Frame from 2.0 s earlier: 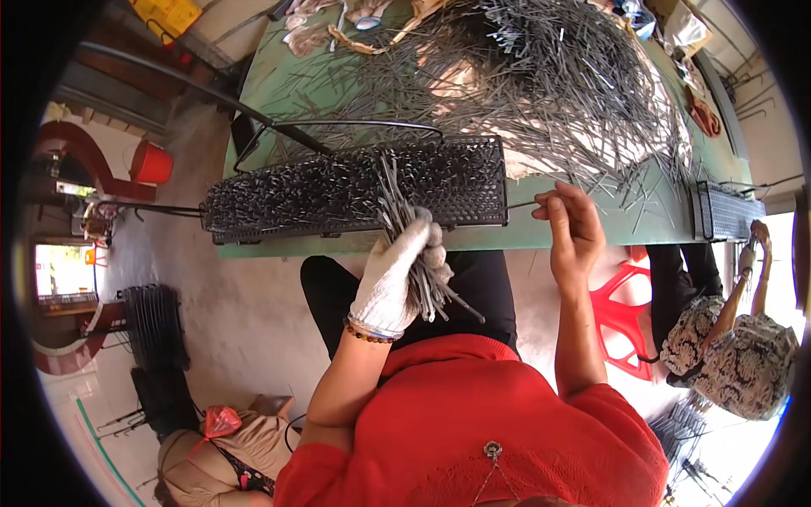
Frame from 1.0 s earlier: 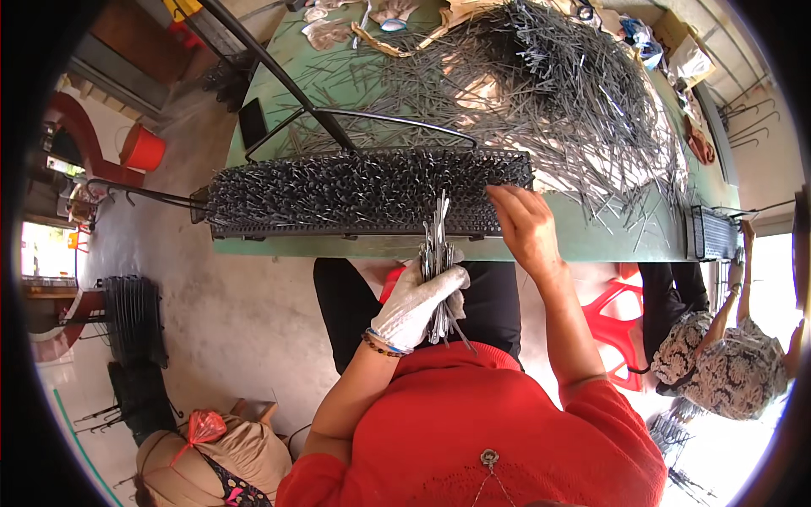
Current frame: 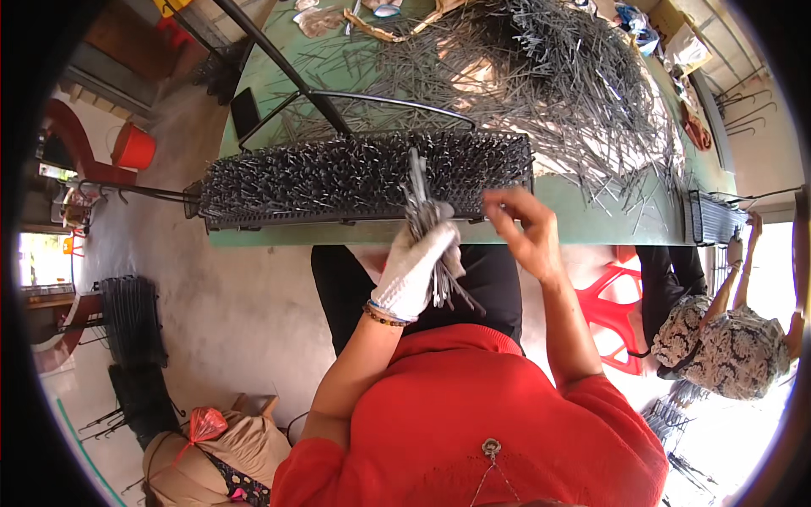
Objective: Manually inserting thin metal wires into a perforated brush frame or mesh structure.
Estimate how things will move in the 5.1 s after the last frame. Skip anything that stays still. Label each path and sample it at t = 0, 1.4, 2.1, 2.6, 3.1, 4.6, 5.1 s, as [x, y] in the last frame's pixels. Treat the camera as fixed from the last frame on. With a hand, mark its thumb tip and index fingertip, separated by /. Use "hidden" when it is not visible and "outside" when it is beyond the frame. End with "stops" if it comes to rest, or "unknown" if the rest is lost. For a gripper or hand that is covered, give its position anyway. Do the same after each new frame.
bundle of thin metal wires: [430, 234] [448, 269] [439, 264] [443, 263] stops
left hand: [446, 225]/[448, 215] [467, 272]/[466, 260] [457, 262]/[456, 255] [457, 263]/[459, 255] [449, 249]/[456, 252] [464, 276]/[464, 260] [463, 268]/[466, 257]
right hand: [488, 212]/[484, 196] [511, 176]/[510, 171] [501, 173]/[504, 168] [492, 178]/[498, 172] [509, 169]/[508, 164] [504, 181]/[507, 160] [507, 180]/[508, 161]

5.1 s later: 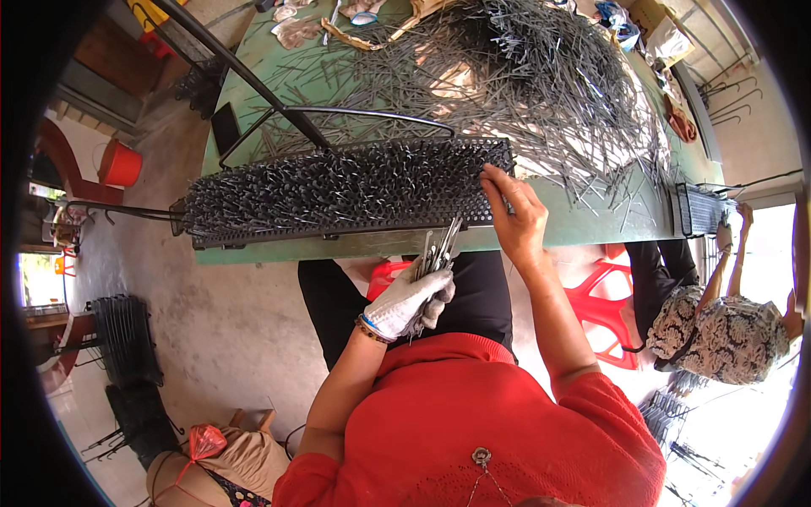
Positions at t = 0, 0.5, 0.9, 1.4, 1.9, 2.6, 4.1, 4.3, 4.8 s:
right hand: [490, 186]/[490, 166] [486, 192]/[479, 174] [483, 197]/[479, 179] [463, 224]/[460, 229] [472, 180]/[470, 170] [472, 186]/[472, 177] [470, 190]/[474, 182] [457, 201]/[459, 190] [464, 206]/[467, 193]

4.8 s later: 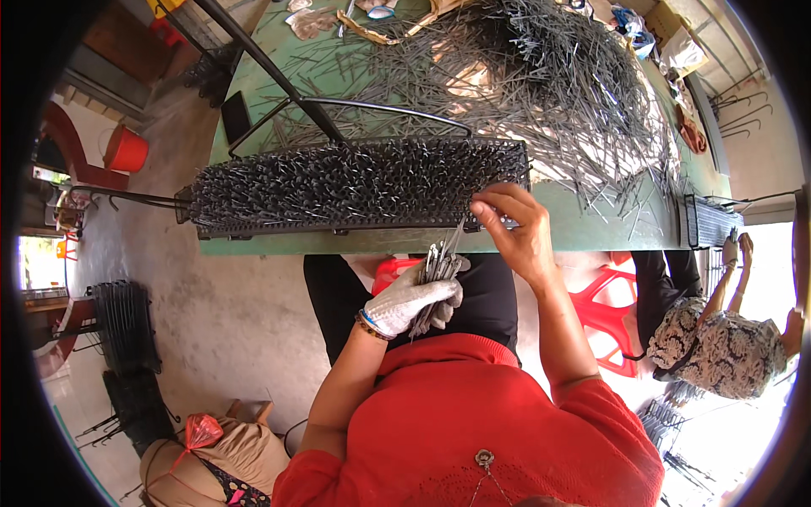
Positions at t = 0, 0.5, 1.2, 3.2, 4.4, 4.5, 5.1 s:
small pinch of metal wires: [460, 232] [486, 219] [489, 196] hidden hidden hidden hidden
right hand: [480, 207]/[482, 194] [501, 196]/[495, 196] [504, 186]/[505, 184] [480, 195]/[484, 182] [479, 191]/[481, 185] [475, 191]/[478, 186] [454, 203]/[459, 190]

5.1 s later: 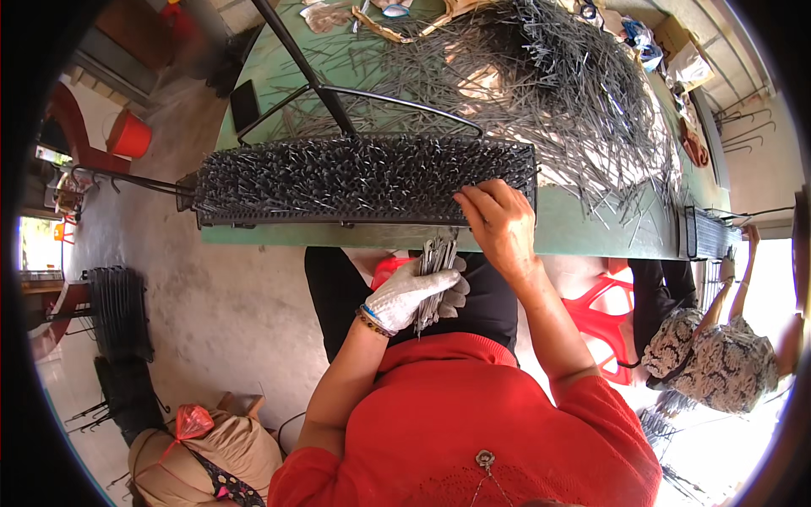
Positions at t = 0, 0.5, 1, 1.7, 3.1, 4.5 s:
small pinch of metal wires: hidden hidden [480, 230] [469, 205] hidden hidden
right hand: [463, 200]/[470, 188] [461, 229]/[463, 224] [499, 195]/[494, 198] [469, 199]/[478, 188] [476, 201]/[477, 193] [466, 235]/[467, 228]

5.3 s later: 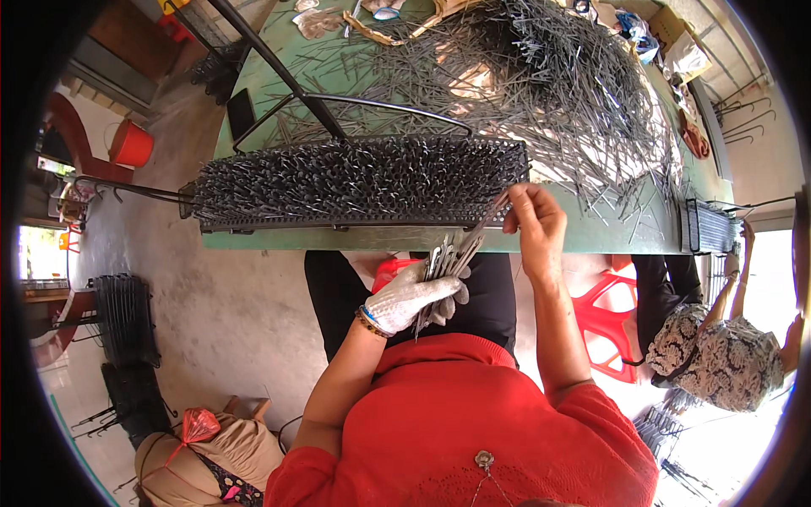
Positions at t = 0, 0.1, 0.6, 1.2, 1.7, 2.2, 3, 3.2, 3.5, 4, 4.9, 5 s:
small pinch of metal wires: [488, 215] [494, 207] [480, 192] [480, 195] [484, 196] [481, 205] [471, 203] [474, 199] [476, 197] hidden hidden hidden
right hand: [516, 190]/[507, 193] [526, 180]/[516, 182] [493, 182]/[493, 176] [496, 189]/[493, 181] [502, 191]/[500, 186] [499, 196]/[498, 192] [480, 199]/[482, 191] [488, 192]/[487, 185] [485, 191]/[485, 186] [478, 216]/[476, 218] [471, 193]/[474, 183] [468, 194]/[470, 183]

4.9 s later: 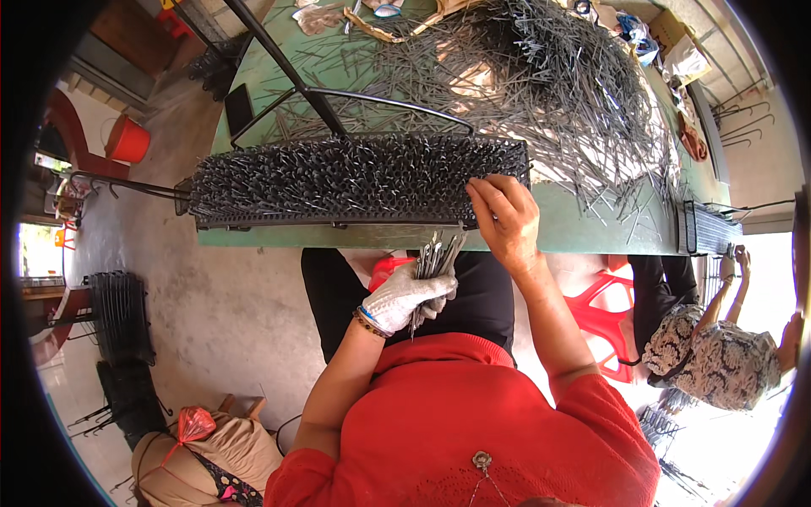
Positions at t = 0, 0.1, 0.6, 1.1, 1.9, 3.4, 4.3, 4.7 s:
small pinch of metal wires: hidden hidden hidden hidden hidden [467, 243] [474, 195] [474, 193]
right hand: [472, 192]/[476, 182] [470, 193]/[472, 182] [471, 200]/[475, 188] [463, 232]/[469, 221] [499, 184]/[504, 173] [481, 213]/[481, 217] [496, 171]/[499, 170] [485, 184]/[490, 179]

